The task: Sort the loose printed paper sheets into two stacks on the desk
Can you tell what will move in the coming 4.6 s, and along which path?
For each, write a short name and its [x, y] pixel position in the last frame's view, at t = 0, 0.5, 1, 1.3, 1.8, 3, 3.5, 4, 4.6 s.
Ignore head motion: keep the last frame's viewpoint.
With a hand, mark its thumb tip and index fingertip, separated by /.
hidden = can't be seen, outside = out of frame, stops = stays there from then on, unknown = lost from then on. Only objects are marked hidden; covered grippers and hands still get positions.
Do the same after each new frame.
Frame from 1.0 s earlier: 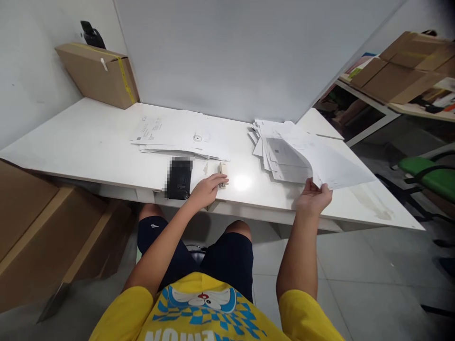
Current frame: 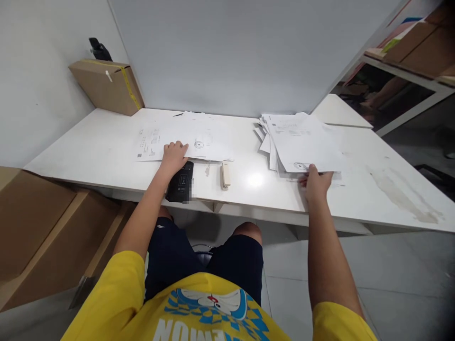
printed paper set with text columns and stamp: [174, 140] [172, 142] [167, 142] [165, 140] [92, 93] [218, 206] [252, 193] [253, 236] [261, 223]
left hand: [186, 157]/[188, 148] [181, 158]/[185, 155] [180, 158]/[175, 143] [176, 151]/[173, 144] [108, 147]/[107, 150] [162, 229]/[157, 215] [203, 193]/[204, 184] [203, 218]/[209, 218] [207, 207]/[224, 201]
right hand: [309, 164]/[318, 165] [308, 169]/[314, 169] [306, 169]/[313, 169] [306, 169]/[313, 169] [321, 170]/[349, 170] [252, 219]/[254, 217] [289, 200]/[296, 200] unknown

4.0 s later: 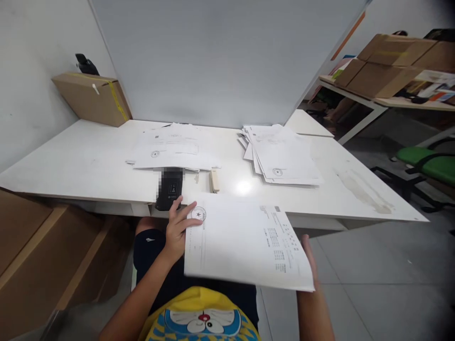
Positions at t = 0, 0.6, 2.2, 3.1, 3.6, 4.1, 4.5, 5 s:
printed paper set with text columns and stamp: [245, 242] [252, 227] [298, 162] [283, 153] [276, 149] [276, 149] [275, 149] [272, 149]
left hand: [196, 226]/[201, 225] [199, 216]/[216, 208] [204, 205]/[222, 191] [200, 195]/[216, 177] [176, 166]/[180, 164] [163, 169]/[168, 166] [158, 174]/[167, 162] [160, 171]/[167, 165]

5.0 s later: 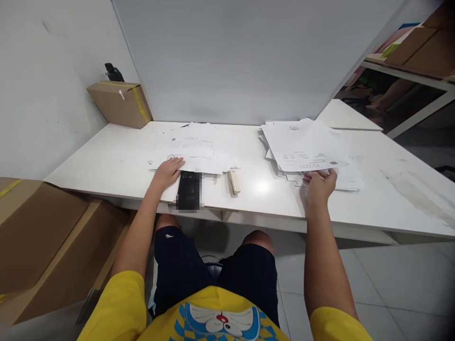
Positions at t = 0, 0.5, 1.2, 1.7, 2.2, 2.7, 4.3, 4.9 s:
printed invoice sheets with round stamp: [192, 151] [193, 152] [189, 150] [192, 155] [189, 147] [188, 144] [283, 252] [290, 263]
left hand: [178, 170]/[185, 163] [178, 165]/[182, 165] [170, 158]/[174, 161] [170, 159]/[174, 161] [177, 165]/[182, 157] [172, 163]/[178, 159] [207, 239]/[216, 238] [215, 248]/[217, 245]
right hand: [311, 174]/[326, 167] [320, 173]/[335, 167] [217, 171]/[213, 160] [214, 175]/[213, 176] [219, 151]/[213, 155] [222, 148]/[216, 149] unknown

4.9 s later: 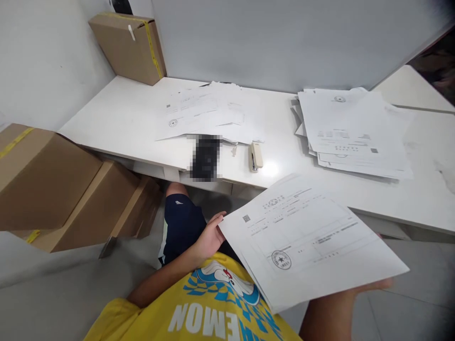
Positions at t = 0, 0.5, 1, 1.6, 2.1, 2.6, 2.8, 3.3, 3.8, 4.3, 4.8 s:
printed invoice sheets with round stamp: [302, 239] [291, 230] [289, 221] [300, 219] [300, 217] [299, 216] [300, 216] [303, 217] [309, 215] [306, 207] [309, 206]
left hand: [224, 216]/[225, 214] [239, 226]/[242, 220] [247, 216]/[245, 216] [215, 162]/[202, 144] [214, 162]/[201, 146] [215, 162]/[200, 146] [215, 162]/[200, 147] [206, 155]/[195, 142] [251, 185]/[251, 170] [256, 188]/[249, 170] [262, 185]/[259, 163]

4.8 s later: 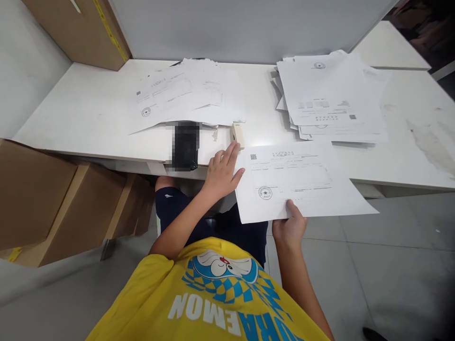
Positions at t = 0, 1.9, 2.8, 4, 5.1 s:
printed invoice sheets with round stamp: [293, 182] [319, 111] stops
left hand: [244, 169]/[240, 147] [183, 209]/[182, 196] [176, 144]/[173, 144] [176, 146]/[173, 148] [161, 127]/[160, 113]
right hand: [288, 199]/[293, 192] [329, 122]/[333, 107] [300, 135]/[301, 125] stops

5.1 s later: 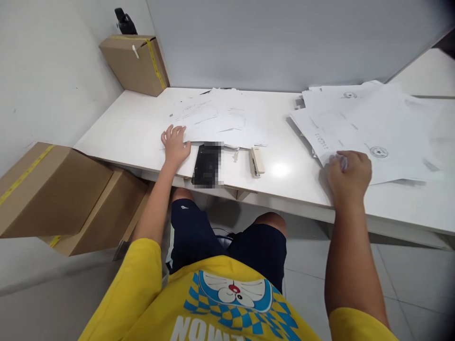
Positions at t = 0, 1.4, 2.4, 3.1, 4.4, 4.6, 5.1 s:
printed invoice sheets with round stamp: [198, 117] [195, 119] [191, 115] [180, 175] [238, 215] [260, 223] [291, 248]
left hand: [188, 144]/[189, 132] [186, 138]/[190, 135] [180, 132]/[183, 133] [157, 191]/[164, 182] [179, 211]/[177, 199] [196, 213]/[201, 201] [230, 227]/[233, 219]
right hand: [333, 163]/[333, 155] [338, 162]/[335, 155] [249, 176]/[243, 170] [246, 192]/[229, 189] [291, 240]/[289, 217] [319, 254]/[318, 228] [364, 282]/[364, 255]

